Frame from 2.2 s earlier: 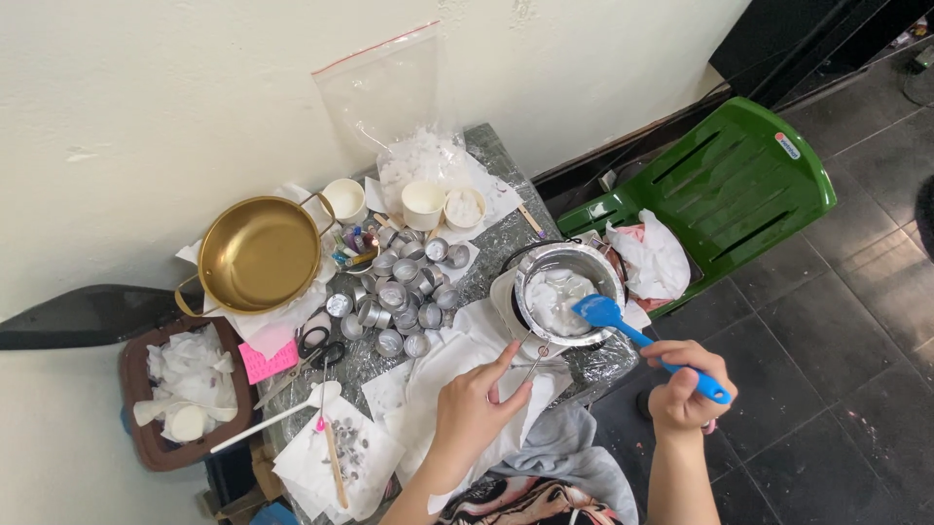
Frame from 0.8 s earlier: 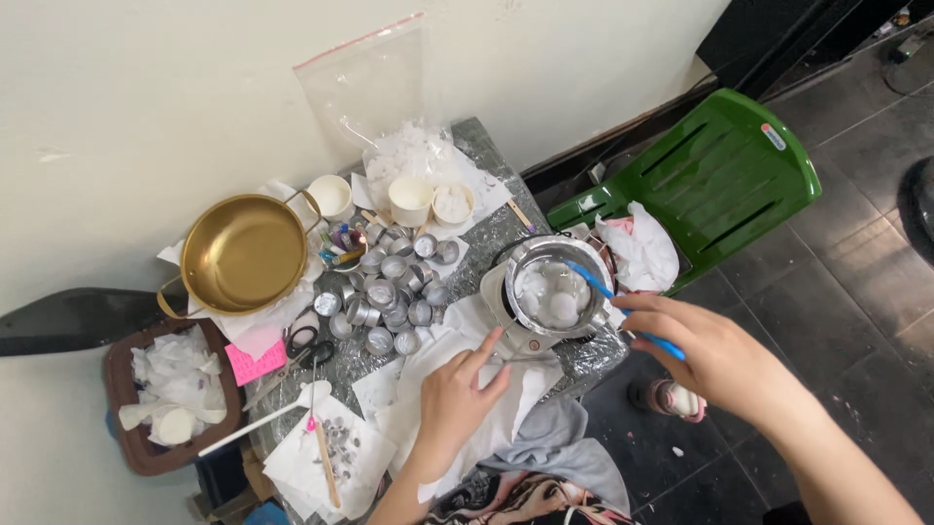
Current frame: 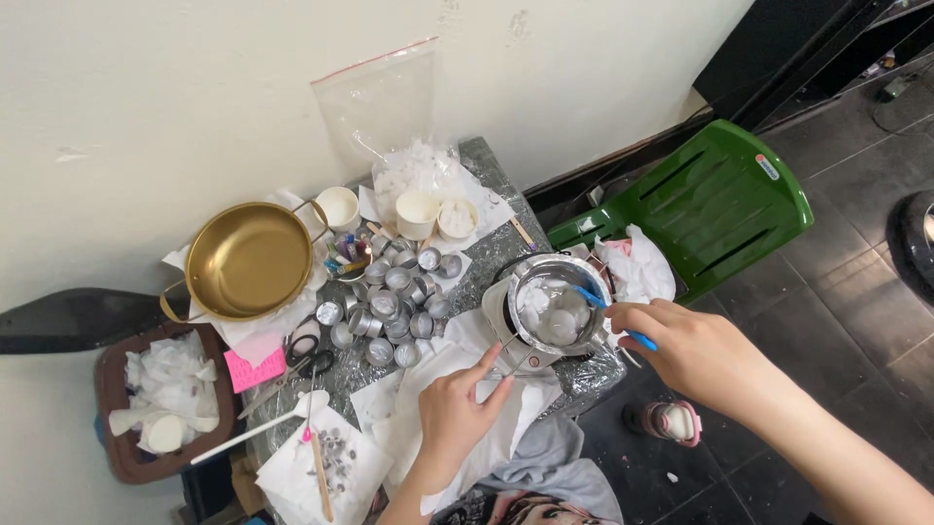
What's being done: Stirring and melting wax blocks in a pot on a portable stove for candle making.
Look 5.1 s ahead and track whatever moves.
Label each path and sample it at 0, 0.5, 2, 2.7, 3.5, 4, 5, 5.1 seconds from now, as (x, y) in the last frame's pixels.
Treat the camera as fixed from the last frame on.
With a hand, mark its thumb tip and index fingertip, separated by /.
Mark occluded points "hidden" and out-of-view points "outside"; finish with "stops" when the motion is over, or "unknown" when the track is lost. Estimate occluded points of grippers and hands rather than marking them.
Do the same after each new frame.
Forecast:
blue silicone spatula: (613, 315) (587, 321) (594, 329) (590, 338) (607, 348) (614, 345) (624, 335) (625, 335)
right hand: (622, 352)/(613, 324) (574, 326)/(594, 306) (657, 331)/(641, 332) (636, 336)/(622, 340) (640, 348)/(631, 351) (645, 347)/(638, 350) (693, 332)/(673, 335) (693, 331)/(673, 336)

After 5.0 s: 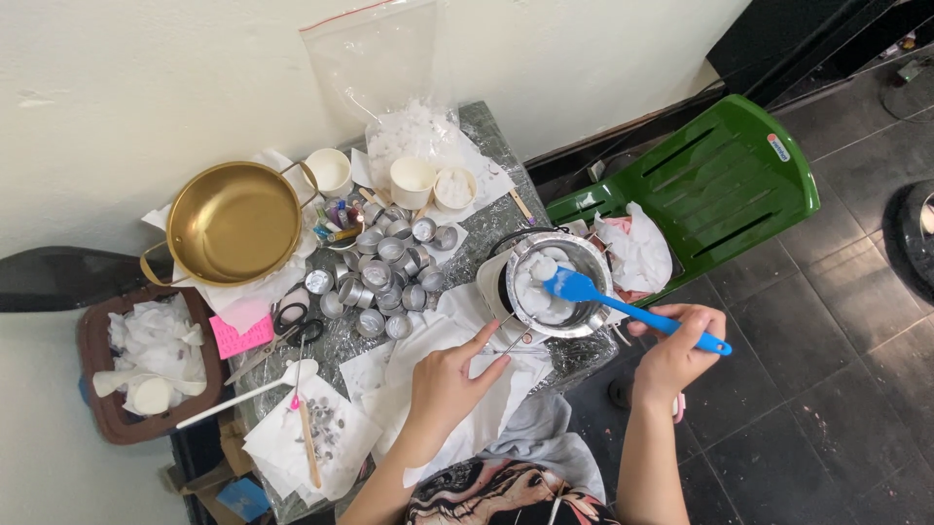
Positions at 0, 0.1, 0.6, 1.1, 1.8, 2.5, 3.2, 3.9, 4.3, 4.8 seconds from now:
blue silicone spatula: (632, 311) (632, 311) (615, 311) (602, 296) (624, 305) (633, 315) (627, 325) (630, 319) (622, 317) (638, 315)
right hand: (704, 310)/(682, 313) (704, 310)/(682, 314) (678, 309)/(666, 312) (625, 279)/(621, 288) (680, 292)/(656, 297) (696, 309)/(668, 313) (670, 319)/(655, 324) (670, 318)/(659, 320) (653, 316)/(647, 318) (692, 326)/(682, 325)

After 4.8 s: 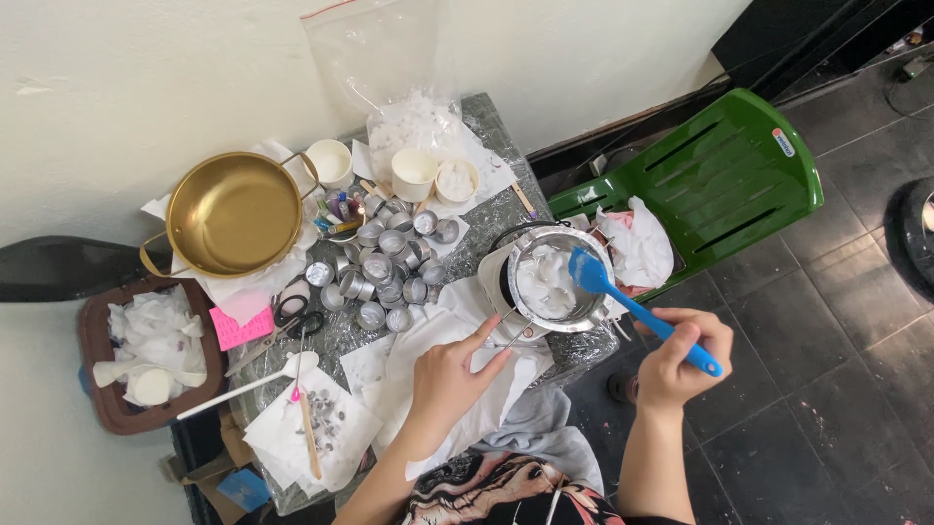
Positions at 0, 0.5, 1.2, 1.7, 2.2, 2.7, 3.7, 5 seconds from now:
blue silicone spatula: (639, 311) (574, 332) (574, 336) (604, 337) (597, 325) (608, 335) (640, 320) (663, 304)
left hand: (508, 355)/(497, 315) (506, 355)/(498, 313) (507, 354)/(497, 314) (508, 353)/(497, 313) (508, 355)/(497, 313) (511, 362)/(495, 309) (488, 408)/(495, 385) (505, 412)/(506, 378)
right hand: (694, 322)/(683, 321) (595, 357)/(598, 354) (605, 358)/(598, 359) (645, 347)/(630, 353) (639, 343)/(628, 344) (639, 367)/(634, 362) (696, 352)/(673, 342) (748, 321)/(705, 324)

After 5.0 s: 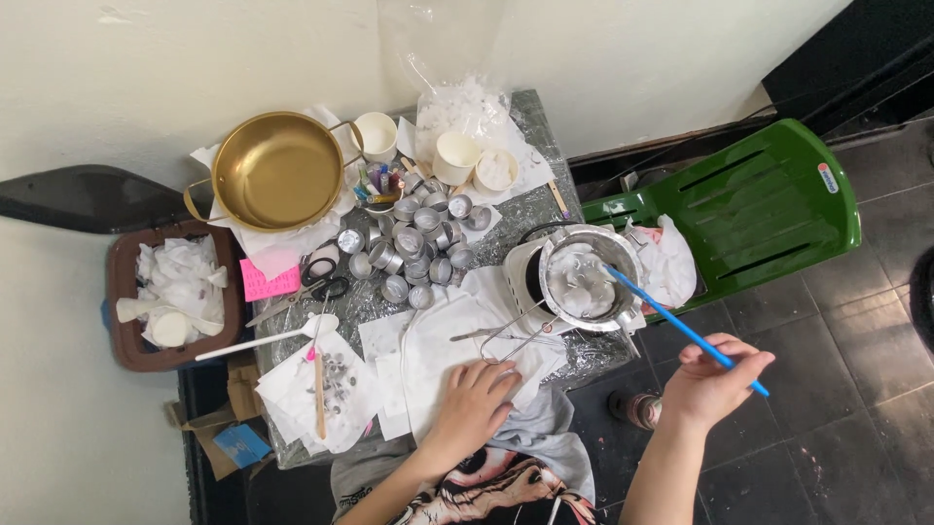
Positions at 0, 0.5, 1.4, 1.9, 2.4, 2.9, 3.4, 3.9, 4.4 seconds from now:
blue silicone spatula: (683, 328) (675, 303) (502, 362) (488, 368) stops
thin metal stirring tool: (479, 334) (479, 334) (479, 334) (479, 334) (475, 347) (605, 380) (597, 261) (596, 263) (602, 253)
left hand: (508, 410)/(515, 377) (515, 411)/(513, 400) (518, 451)/(530, 420) (515, 463)/(524, 445) (441, 416)/(446, 400) (445, 398)/(438, 373) (441, 395)/(436, 381) stops
right hand: (768, 357)/(722, 354) (744, 339)/(729, 332) (548, 348)/(542, 353) (509, 363)/(508, 351) (497, 354)/(478, 336) (614, 383)/(630, 379) (596, 269)/(605, 261) (602, 269)/(608, 262) (617, 261)/(619, 258)

